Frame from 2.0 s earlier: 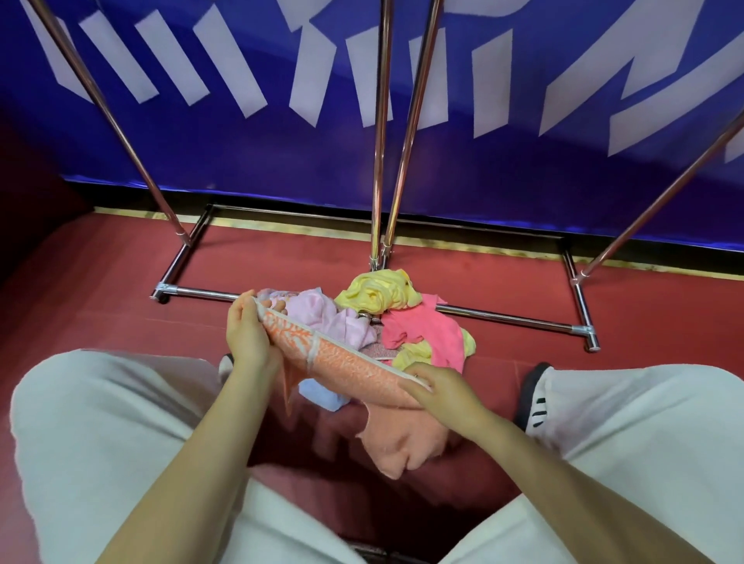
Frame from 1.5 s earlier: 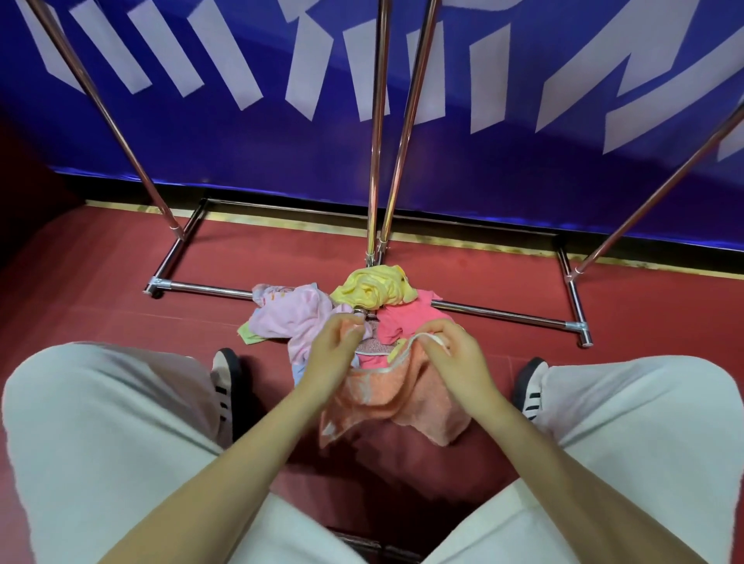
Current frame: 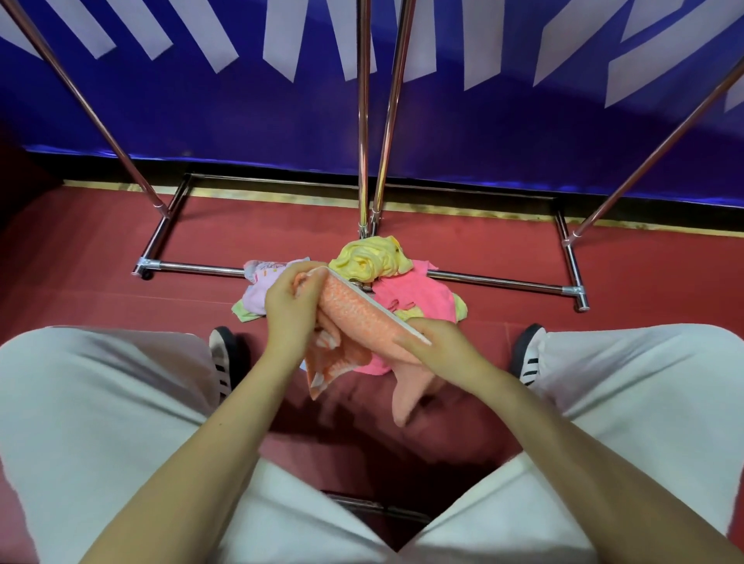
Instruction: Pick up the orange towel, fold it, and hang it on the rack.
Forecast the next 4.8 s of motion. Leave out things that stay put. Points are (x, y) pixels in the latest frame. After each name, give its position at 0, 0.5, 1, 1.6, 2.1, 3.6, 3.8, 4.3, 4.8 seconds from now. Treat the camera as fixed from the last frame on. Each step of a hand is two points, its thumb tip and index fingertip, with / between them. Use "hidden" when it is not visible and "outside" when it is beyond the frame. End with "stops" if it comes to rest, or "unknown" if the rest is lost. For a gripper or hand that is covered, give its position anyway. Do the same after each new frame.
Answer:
orange towel with white trim: (363, 331) (346, 330) (360, 338) (380, 340) (372, 349) (388, 362) (388, 358) (389, 351) (394, 361)
left hand: (319, 271)/(326, 268) (223, 259)/(226, 252) (257, 279)/(264, 282) (311, 265)/(324, 287) (322, 281)/(356, 285) (367, 288)/(385, 286) (363, 284)/(379, 288) (382, 278)/(385, 286) (391, 299)/(392, 280)
right hand: (394, 336)/(403, 347) (436, 345)/(437, 352) (457, 333)/(448, 325) (410, 313)/(410, 298) (378, 310)/(371, 300) (384, 283)/(382, 296) (377, 291)/(371, 304) (391, 286)/(396, 305) (404, 285)/(407, 289)

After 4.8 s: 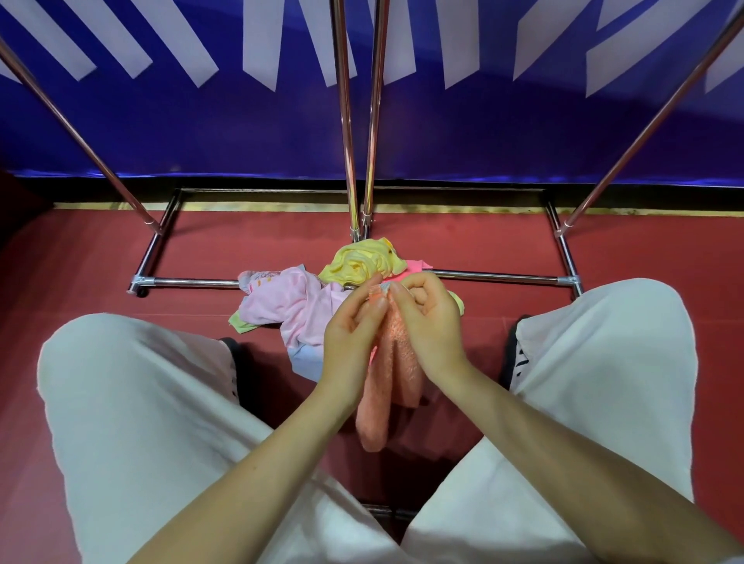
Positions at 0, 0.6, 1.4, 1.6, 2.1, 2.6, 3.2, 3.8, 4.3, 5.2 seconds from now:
orange towel with white trim: (387, 363) (383, 366) (339, 349) (339, 356) (342, 360) (315, 343) (367, 320) (384, 322) (381, 325) (383, 337)
left hand: (380, 301)/(381, 282) (375, 313)/(379, 298) (335, 279)/(346, 268) (347, 294)/(358, 282) (289, 264)/(297, 251) (220, 267)/(222, 254) (240, 272)/(247, 261) (264, 271)/(272, 271) (315, 281)/(320, 283) (364, 277)/(381, 282)
right hand: (393, 287)/(395, 291) (392, 299)/(393, 301) (352, 320)/(345, 289) (353, 330)/(357, 322) (370, 330)/(374, 324) (415, 337)/(417, 340) (465, 269)/(458, 280) (479, 256)/(484, 272) (433, 272)/(426, 274) (391, 290)/(380, 262)

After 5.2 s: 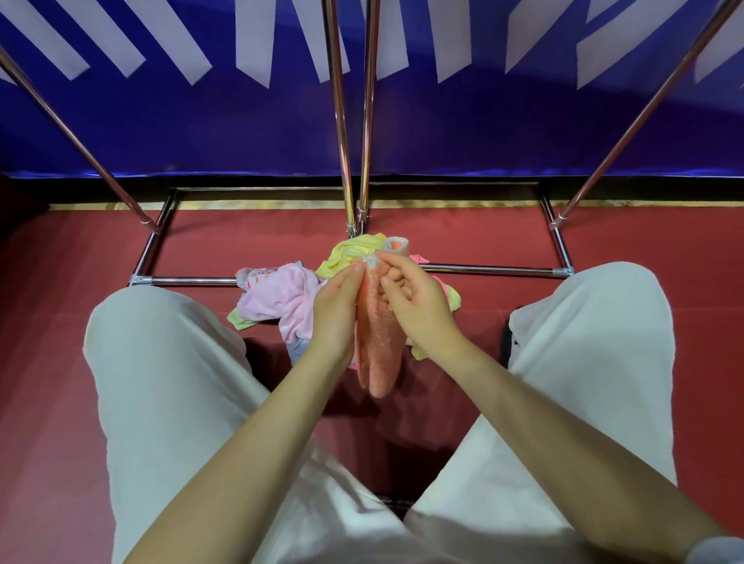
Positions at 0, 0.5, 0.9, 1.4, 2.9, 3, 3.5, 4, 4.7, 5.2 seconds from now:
orange towel with white trim: (379, 326) (379, 348) (413, 312) (423, 313) (446, 304) (452, 298) (444, 304) (446, 306) (451, 300) (434, 314)
left hand: (360, 267)/(377, 273) (371, 278)/(379, 263) (398, 309)/(399, 291) (404, 311)/(397, 285) (407, 346)/(402, 343) (403, 346)/(399, 340) (368, 327)/(358, 337) (354, 319)/(329, 336) (353, 324)/(355, 319) (361, 348)/(351, 339)
right hand: (387, 279)/(375, 252) (392, 283)/(390, 283) (441, 251)/(433, 252) (483, 246)/(470, 246) (493, 234)/(485, 244) (504, 233)/(499, 244) (520, 240)/(519, 253) (541, 241)/(544, 253) (548, 237)/(547, 249) (472, 253)/(466, 248)

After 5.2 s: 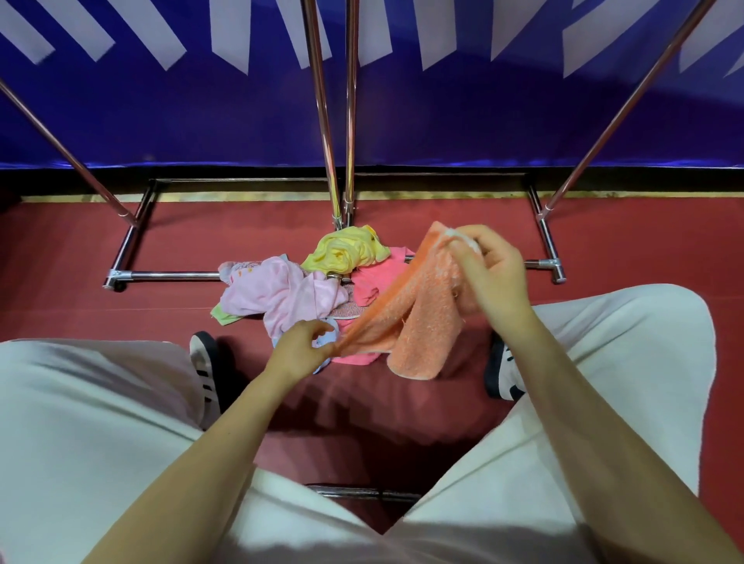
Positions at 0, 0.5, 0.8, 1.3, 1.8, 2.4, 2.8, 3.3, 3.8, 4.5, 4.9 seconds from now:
orange towel with white trim: (416, 308) (373, 335) (370, 327) (370, 317) (339, 304) (362, 300) (375, 313) (355, 290) (352, 302) (351, 303) (369, 343)
left hand: (343, 343)/(334, 334) (346, 273)/(355, 259) (356, 270)/(350, 258) (348, 264)/(345, 264) (299, 251)/(293, 246) (287, 247)/(297, 244) (342, 260)/(351, 260) (301, 246)/(316, 251) (311, 258)/(323, 252) (314, 252)/(342, 253) (341, 270)/(351, 273)
right hand: (453, 245)/(446, 240) (366, 270)/(362, 267) (362, 255)/(364, 262) (364, 255)/(363, 261) (384, 278)/(388, 277) (404, 233)/(396, 238) (396, 230)/(385, 235) (400, 238)/(407, 243) (366, 255)/(376, 261) (333, 270)/(365, 224) (373, 259)/(365, 253)

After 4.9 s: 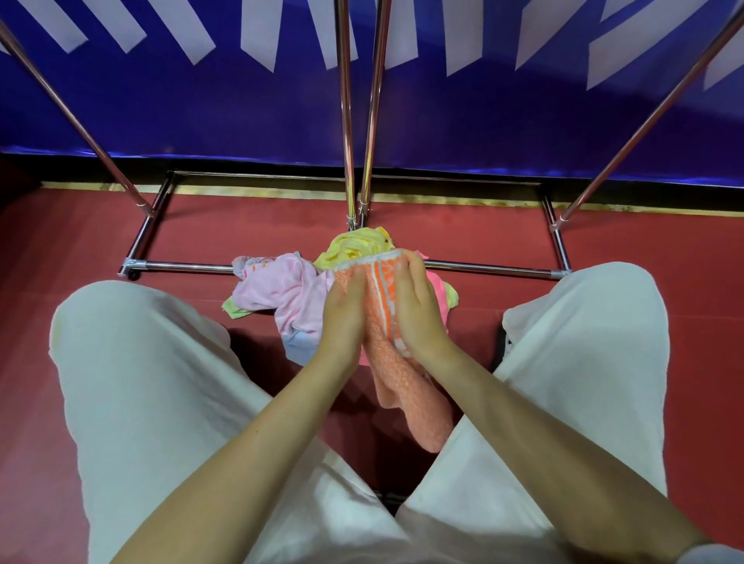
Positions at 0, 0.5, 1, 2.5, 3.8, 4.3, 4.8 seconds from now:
orange towel with white trim: (388, 343) (356, 314) (316, 308) (268, 151) hidden outside outside
left hand: (364, 269)/(373, 272) (321, 241)/(345, 244) (214, 236)/(237, 232) outside/(181, 11) unknown
right hand: (397, 260)/(389, 254) (352, 343)/(350, 333) (366, 311)/(356, 307) (295, 194)/(290, 179) unknown

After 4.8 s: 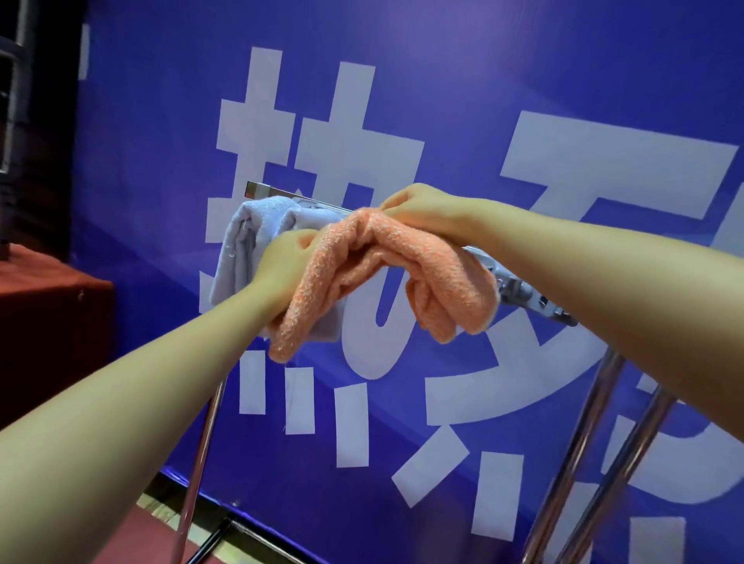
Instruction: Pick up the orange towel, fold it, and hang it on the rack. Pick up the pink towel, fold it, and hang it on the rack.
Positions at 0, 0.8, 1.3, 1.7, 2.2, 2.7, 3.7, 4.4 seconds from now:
orange towel with white trim: (381, 250) (386, 296) (372, 303) (391, 295) (409, 383) hidden hidden hidden
left hand: (332, 229)/(343, 257) (358, 228)/(385, 243) (366, 241)/(389, 249) (359, 282)/(362, 252) outside outside outside outside
right hand: (371, 226)/(373, 235) (391, 216)/(385, 226) (382, 253)/(390, 227) (441, 295)/(429, 280) outside outside outside unknown

